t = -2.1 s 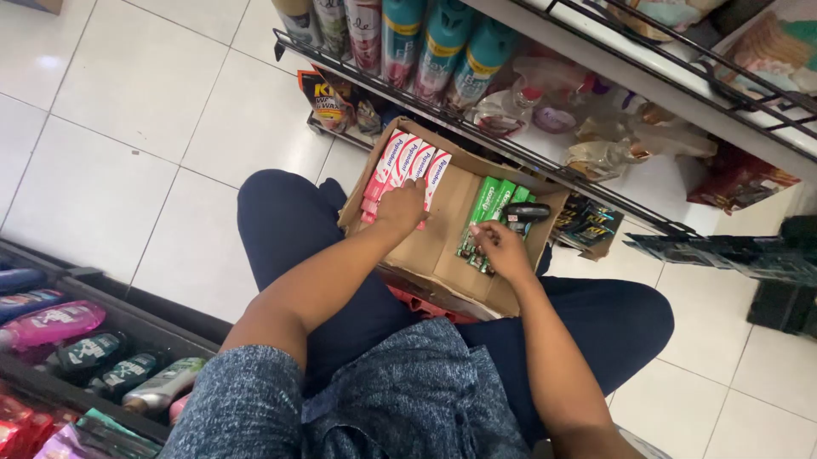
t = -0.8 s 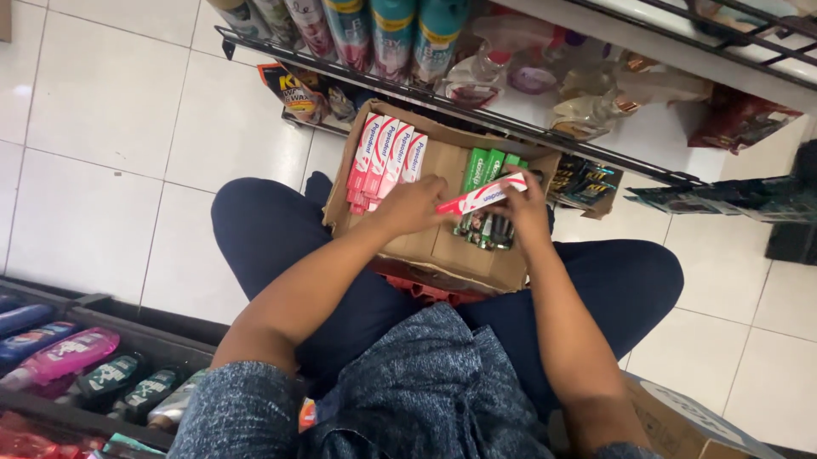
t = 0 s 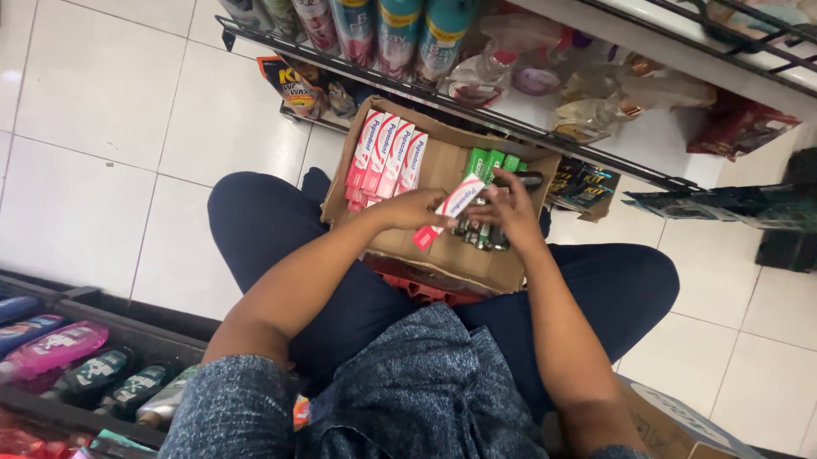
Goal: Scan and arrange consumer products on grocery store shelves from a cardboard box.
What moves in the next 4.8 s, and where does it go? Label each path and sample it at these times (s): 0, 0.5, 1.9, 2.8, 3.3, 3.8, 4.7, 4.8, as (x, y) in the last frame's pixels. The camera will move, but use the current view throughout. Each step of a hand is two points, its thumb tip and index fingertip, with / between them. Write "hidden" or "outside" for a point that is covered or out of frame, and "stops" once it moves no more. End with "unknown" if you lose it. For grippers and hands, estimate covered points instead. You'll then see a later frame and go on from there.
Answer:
red and white Pepsodent toothpaste box: (449, 212) (441, 191) (400, 157) (410, 160) stops
black handheld barcode scanner: (517, 186) (509, 195) (461, 181) (438, 199) (453, 186) (451, 192) (478, 171) (489, 171)
left hand: (454, 225)/(449, 209) (449, 209)/(439, 191) (405, 143)/(400, 147) (415, 149)/(408, 147) (402, 136)/(411, 148) (405, 140)/(412, 151) (399, 136)/(408, 147) (406, 141)/(408, 155)
right hand: (491, 190)/(492, 173) (486, 215)/(518, 198) (454, 202)/(463, 179) (454, 216)/(458, 194) (459, 204)/(468, 185) (458, 211)/(464, 189) (473, 199)/(488, 169) (482, 201)/(500, 168)

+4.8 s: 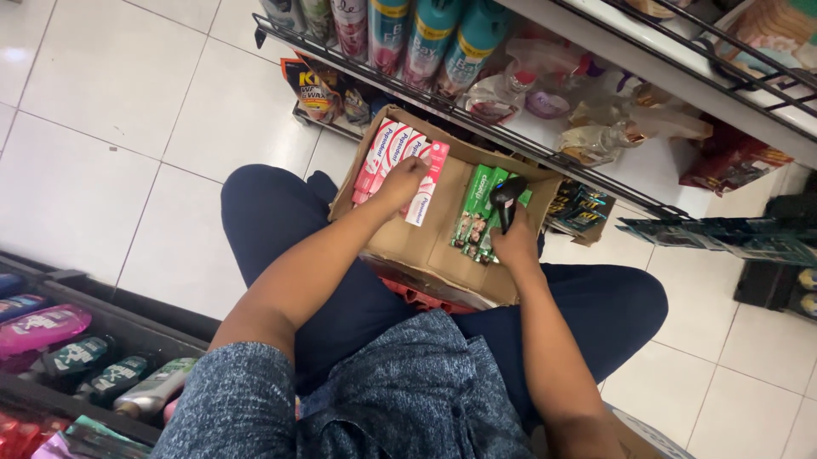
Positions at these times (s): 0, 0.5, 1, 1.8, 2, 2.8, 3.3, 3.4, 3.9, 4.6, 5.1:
red and white Pepsodent toothpaste box: (428, 184) (435, 190) (436, 210) (465, 182) (437, 164) hidden hidden hidden hidden hidden hidden
left hand: (428, 161)/(427, 175) (440, 176)/(432, 178) (452, 207)/(438, 187) (445, 239)/(444, 182) (428, 249)/(417, 171) unknown
right hand: (496, 228)/(516, 197) (495, 230)/(528, 207) (458, 231)/(465, 223) (470, 210)/(476, 179) (481, 201)/(484, 166) (562, 111)/(568, 79) (554, 107)/(559, 85) (554, 111)/(558, 89) (553, 114)/(553, 92) (543, 129)/(545, 110) (546, 153)/(543, 136)

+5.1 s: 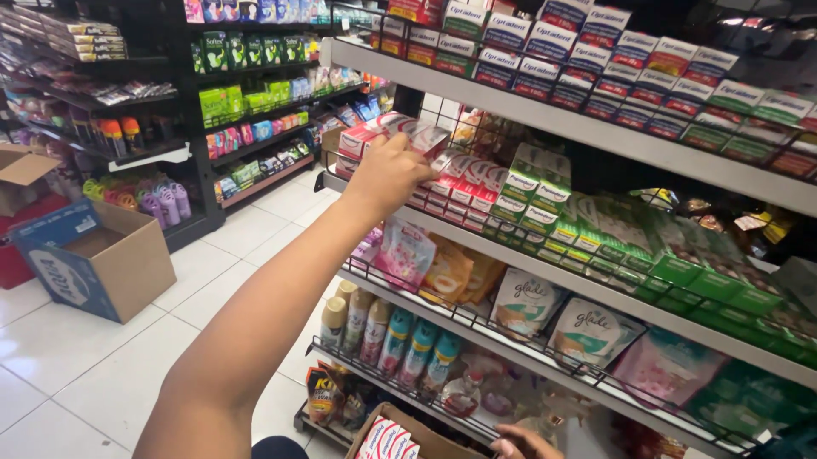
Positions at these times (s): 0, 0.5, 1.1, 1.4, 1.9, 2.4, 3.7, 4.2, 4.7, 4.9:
red and white Pepsodent toothpaste box: hidden outside outside outside (412, 458) (411, 457) outside (410, 447) outside (423, 458)
left hand: (421, 177)/(434, 177) (451, 312)/(459, 305) (404, 431)/(396, 432) outside outside outside outside outside/(398, 449) outside outside
right hand: (505, 442)/(501, 430) (494, 450)/(486, 436) outside outside outside outside outside outside outside outside

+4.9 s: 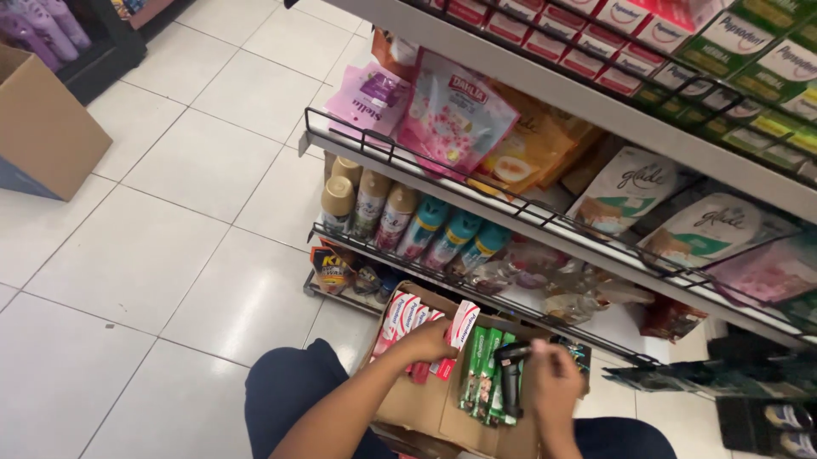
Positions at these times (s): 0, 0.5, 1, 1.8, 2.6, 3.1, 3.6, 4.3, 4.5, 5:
red and white Pepsodent toothpaste box: (456, 339) (442, 326) (447, 328) (439, 343) (448, 329) (452, 330) (448, 329) (452, 331) (451, 332) (442, 337)
black handheld barcode scanner: (512, 366) (512, 366) (512, 366) (502, 360) (503, 369) (501, 378) (499, 375) (480, 390) (467, 394) (486, 393)
left hand: (455, 353)/(452, 331) (437, 339)/(432, 322) (439, 344)/(435, 328) (429, 368)/(428, 339) (437, 360)/(441, 326) (455, 317)/(455, 340) (454, 325)/(444, 334) (451, 336)/(444, 323) (451, 337)/(443, 328) (441, 338)/(435, 330)

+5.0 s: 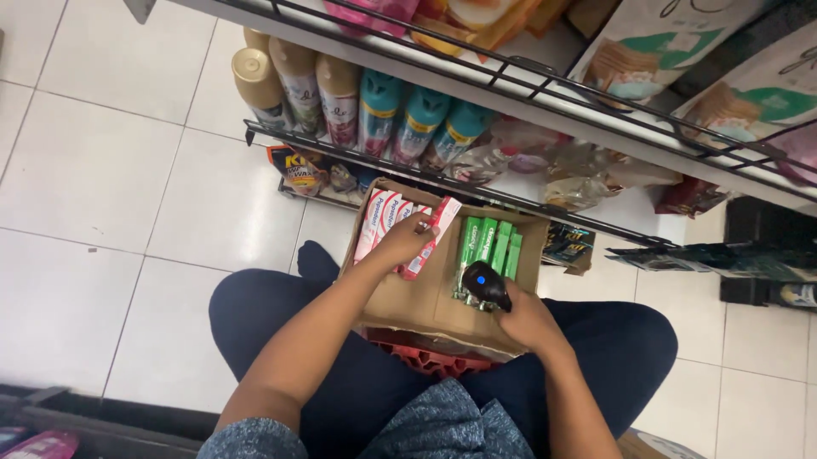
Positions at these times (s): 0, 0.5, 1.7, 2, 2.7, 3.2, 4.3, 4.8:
red and white Pepsodent toothpaste box: (431, 236) (431, 235) (438, 251) (454, 236) hidden hidden hidden hidden
black handheld barcode scanner: (486, 286) (470, 285) (504, 257) stops
left hand: (438, 230)/(432, 221) (439, 234)/(431, 224) (443, 261)/(447, 246) (455, 304)/(449, 234) unknown
right hand: (496, 309)/(498, 283) (481, 313)/(487, 279) (453, 276)/(447, 264) (454, 274)/(452, 244) (673, 254)/(658, 130) (644, 240)/(605, 175) (621, 235)/(585, 181) (618, 233)/(585, 190)

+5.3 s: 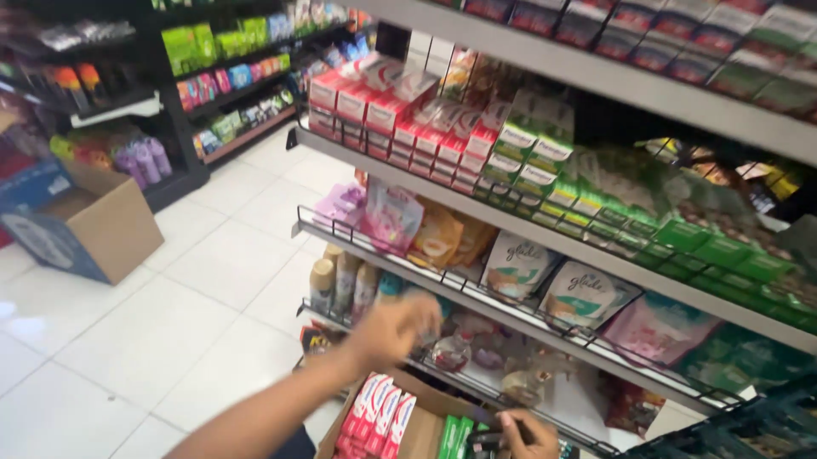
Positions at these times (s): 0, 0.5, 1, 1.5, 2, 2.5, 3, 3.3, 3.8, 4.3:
black handheld barcode scanner: (486, 444) (486, 444) (486, 444) (486, 444) (472, 445) (467, 453) outside outside outside outside
left hand: (421, 319)/(427, 323) outside outside outside/(388, 457) outside/(398, 457) outside/(402, 442) outside/(413, 440) outside/(405, 441) (407, 455)/(401, 440) (406, 451)/(396, 439)
right hand: (506, 418)/(503, 416) outside outside outside outside outside outside outside outside outside

